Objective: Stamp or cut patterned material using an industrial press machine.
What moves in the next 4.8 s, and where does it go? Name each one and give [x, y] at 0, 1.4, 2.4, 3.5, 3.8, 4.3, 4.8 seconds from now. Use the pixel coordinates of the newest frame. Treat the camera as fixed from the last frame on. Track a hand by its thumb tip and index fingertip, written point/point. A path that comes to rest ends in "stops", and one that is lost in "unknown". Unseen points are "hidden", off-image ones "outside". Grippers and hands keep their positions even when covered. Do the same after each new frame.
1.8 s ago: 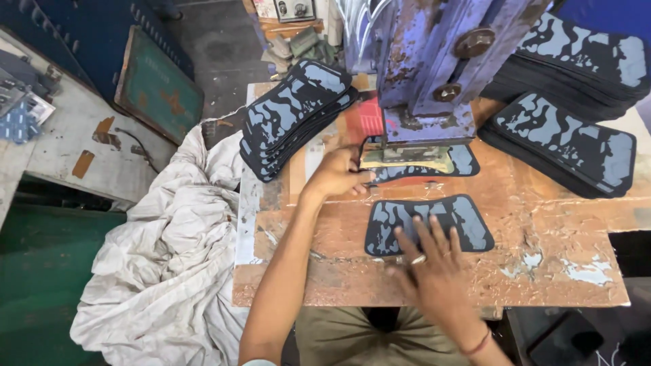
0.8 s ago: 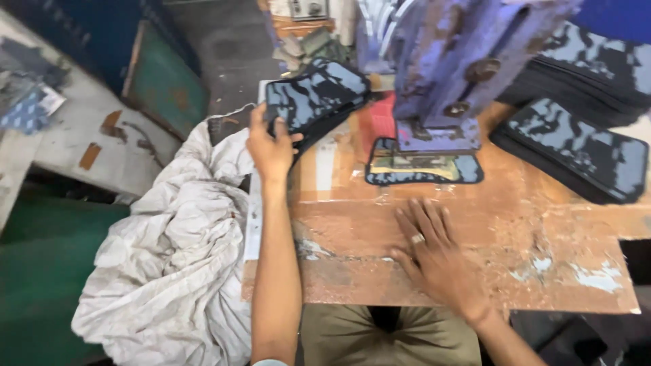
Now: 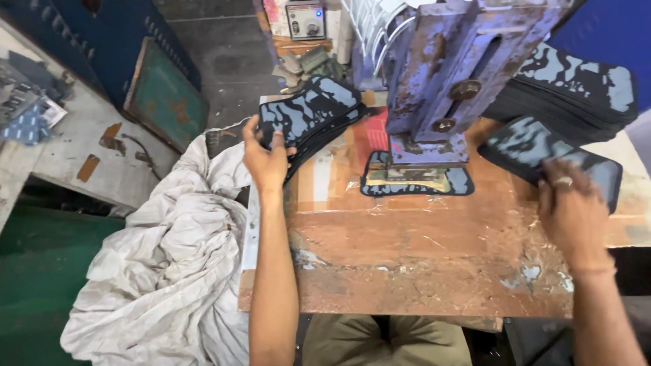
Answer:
camouflage fabric pad: [417, 179] [419, 190] [320, 98] [320, 112] [320, 112] [320, 112] hidden
camouflage fabric pad: [551, 158] [428, 249] [420, 180] [420, 180] [420, 180] [421, 186] [332, 83]
camouflage fabric pad: hidden [522, 247] [522, 247] [443, 236] [442, 241] [440, 246] [424, 176]
left hand: [277, 131]/[257, 115] [377, 199]/[380, 173] [278, 125]/[280, 115] [597, 305]/[541, 242] [367, 165]/[351, 150] [374, 192]/[374, 174] [290, 96]/[291, 89]
right hand: [536, 181]/[554, 160] [378, 317]/[392, 269] [398, 286]/[403, 247] [414, 256]/[416, 235] [413, 260]/[415, 239] [388, 301]/[403, 257] [372, 226]/[384, 186]

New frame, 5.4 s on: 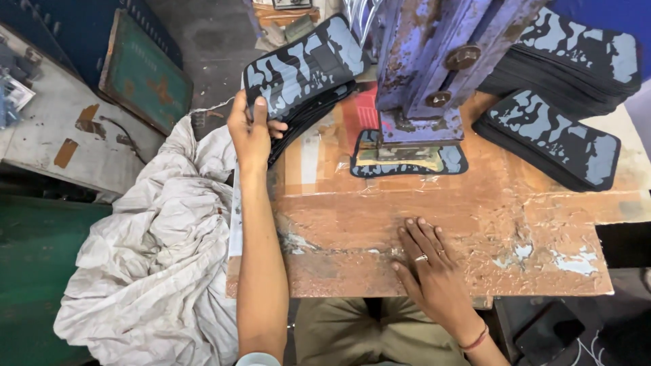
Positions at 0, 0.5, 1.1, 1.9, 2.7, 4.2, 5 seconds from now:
camouflage fabric pad: [304, 67] [301, 85] [291, 91] [291, 91] hidden hidden hidden
camouflage fabric pad: [409, 160] [409, 160] [409, 160] [340, 98] [311, 68] [296, 90] hidden
camouflage fabric pad: [552, 135] [558, 135] [422, 219] [417, 166] [410, 161] [414, 159] [301, 72]
camouflage fabric pad: hidden hidden [557, 137] [557, 137] [557, 137] [531, 207] [420, 221]
left hand: [260, 96]/[264, 91] [258, 111]/[247, 95] [354, 160]/[338, 144] [311, 118]/[313, 110] [264, 100]/[264, 88] [368, 173]/[362, 141] [261, 101]/[261, 91]
right hand: [395, 266]/[402, 229] [538, 169]/[563, 138] [408, 238]/[418, 220] [369, 225]/[380, 179] [394, 265]/[399, 228] [501, 223]/[518, 209] [369, 284]/[382, 234]

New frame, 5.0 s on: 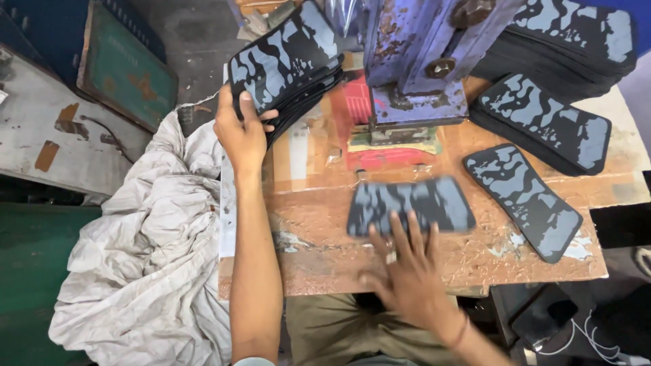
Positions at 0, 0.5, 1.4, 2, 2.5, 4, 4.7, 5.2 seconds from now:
camouflage fabric pad: [410, 206] [403, 148] [398, 146] [398, 146] [403, 141] [289, 61] [274, 69] [274, 69]
camouflage fabric pad: [523, 200] [523, 200] [518, 193] [421, 196] [420, 196] [399, 149] [399, 149] [402, 142]
camouflage fabric pad: [545, 118] [545, 118] [545, 118] [545, 118] [545, 118] [540, 113] [452, 199] [452, 199]
camouflage fabric pad: hidden hidden hidden hidden hidden hidden [525, 185] [403, 228]
left hand: [244, 91]/[244, 80] [242, 92]/[244, 85] [282, 107]/[256, 84] [306, 107]/[297, 91] [358, 159]/[357, 137] [241, 93]/[241, 84] [330, 138]/[318, 120] [357, 162]/[357, 140]
right hand: [362, 272]/[373, 222] [352, 201]/[362, 161] [467, 194]/[483, 177] [388, 230]/[394, 213] [375, 252]/[386, 212] [502, 154]/[543, 117] [511, 211]/[518, 202] [412, 255]/[419, 244]

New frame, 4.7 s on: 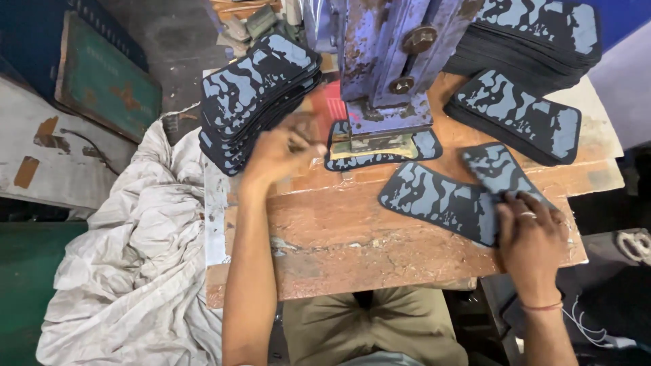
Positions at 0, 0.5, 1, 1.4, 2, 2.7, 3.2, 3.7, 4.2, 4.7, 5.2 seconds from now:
camouflage fabric pad: [384, 150] [389, 144] [313, 118] [263, 57] [265, 73] [264, 73] [264, 73] [264, 73] [264, 73] hidden hidden
camouflage fabric pad: [439, 201] [439, 201] [397, 198] [388, 147] [388, 147] [385, 149] [385, 149] [386, 146] [325, 119] [270, 60] [269, 56]
camouflage fabric pad: [509, 185] [389, 234] [365, 261] [365, 261] [365, 261] [424, 215] [402, 215] [401, 206] [399, 195] [386, 147] [386, 151]
left hand: [316, 144]/[303, 126] [345, 166]/[345, 144] [292, 127]/[286, 126] [234, 98]/[221, 80] [279, 110]/[248, 84] [270, 114]/[254, 93] [264, 104]/[256, 92] [337, 164]/[320, 129] [311, 146]/[314, 127] [230, 95]/[230, 82] [227, 96]/[227, 85]
right hand: [499, 209]/[505, 200] [403, 258]/[409, 247] [366, 246]/[376, 200] [349, 199]/[358, 156] [341, 203]/[347, 163] [409, 235]/[410, 207] [387, 237]/[385, 210] [386, 225]/[386, 199] [359, 265]/[365, 215] [344, 203]/[351, 162] [382, 254]/[385, 217]

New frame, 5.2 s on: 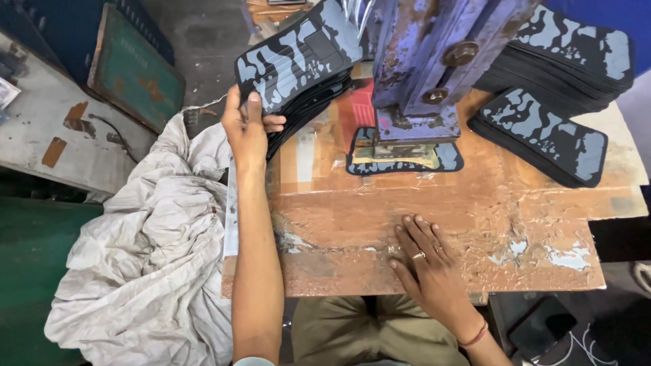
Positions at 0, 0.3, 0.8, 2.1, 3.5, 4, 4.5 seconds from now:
camouflage fabric pad: [299, 57] [294, 75] [296, 74] hidden hidden hidden hidden
camouflage fabric pad: [405, 157] [405, 157] [405, 157] [317, 66] stops
camouflage fabric pad: [544, 131] [553, 132] [487, 212] [407, 151] [403, 160] [413, 152] [316, 77]
camouflage fabric pad: hidden hidden hidden [531, 200] [417, 208] [420, 207] [407, 155]
left hand: [253, 93]/[254, 82] [258, 103]/[244, 84] [289, 104]/[272, 80] [268, 88]/[267, 76] [309, 121]/[300, 106] [366, 166]/[362, 147] [274, 91]/[272, 87]
right hand: [394, 263]/[400, 225] [505, 167]/[539, 135] [478, 233]/[479, 213] [353, 204]/[366, 162] [388, 242]/[392, 219] [376, 265]/[387, 223] [361, 207]/[370, 164]

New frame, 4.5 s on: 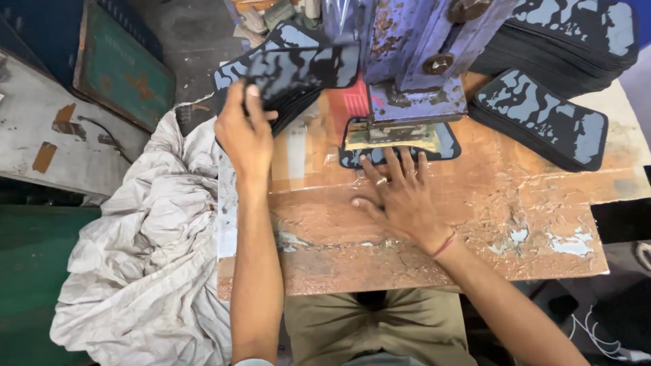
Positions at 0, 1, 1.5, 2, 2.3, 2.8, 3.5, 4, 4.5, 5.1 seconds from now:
camouflage fabric pad: [300, 71] [275, 74] [275, 74] [275, 74] [275, 74] hidden hidden hidden hidden hidden
camouflage fabric pad: [400, 146] [398, 153] [398, 153] [398, 145] [338, 125] [299, 68] [274, 61] [276, 73] [279, 68] [284, 80]
camouflage fabric pad: [542, 115] [557, 113] [423, 214] [410, 208] [410, 196] [394, 148] [396, 144] [389, 152] [403, 141] [397, 141]
left hand: [258, 88]/[257, 84] [234, 101]/[203, 81] [318, 130]/[304, 103] [351, 165]/[343, 136] [328, 143]/[327, 131] [246, 93]/[248, 81] [237, 97]/[229, 83] [241, 88]/[200, 91] [264, 98]/[234, 91] [276, 120]/[268, 111]
right hand: [354, 201]/[362, 157] [522, 143]/[554, 112] [400, 234]/[409, 216] [379, 248]/[388, 213] [367, 266]/[375, 215] [349, 205]/[359, 163] [345, 194]/[356, 151] [347, 208]/[353, 168] [344, 194]/[352, 152] [364, 224]/[364, 183]

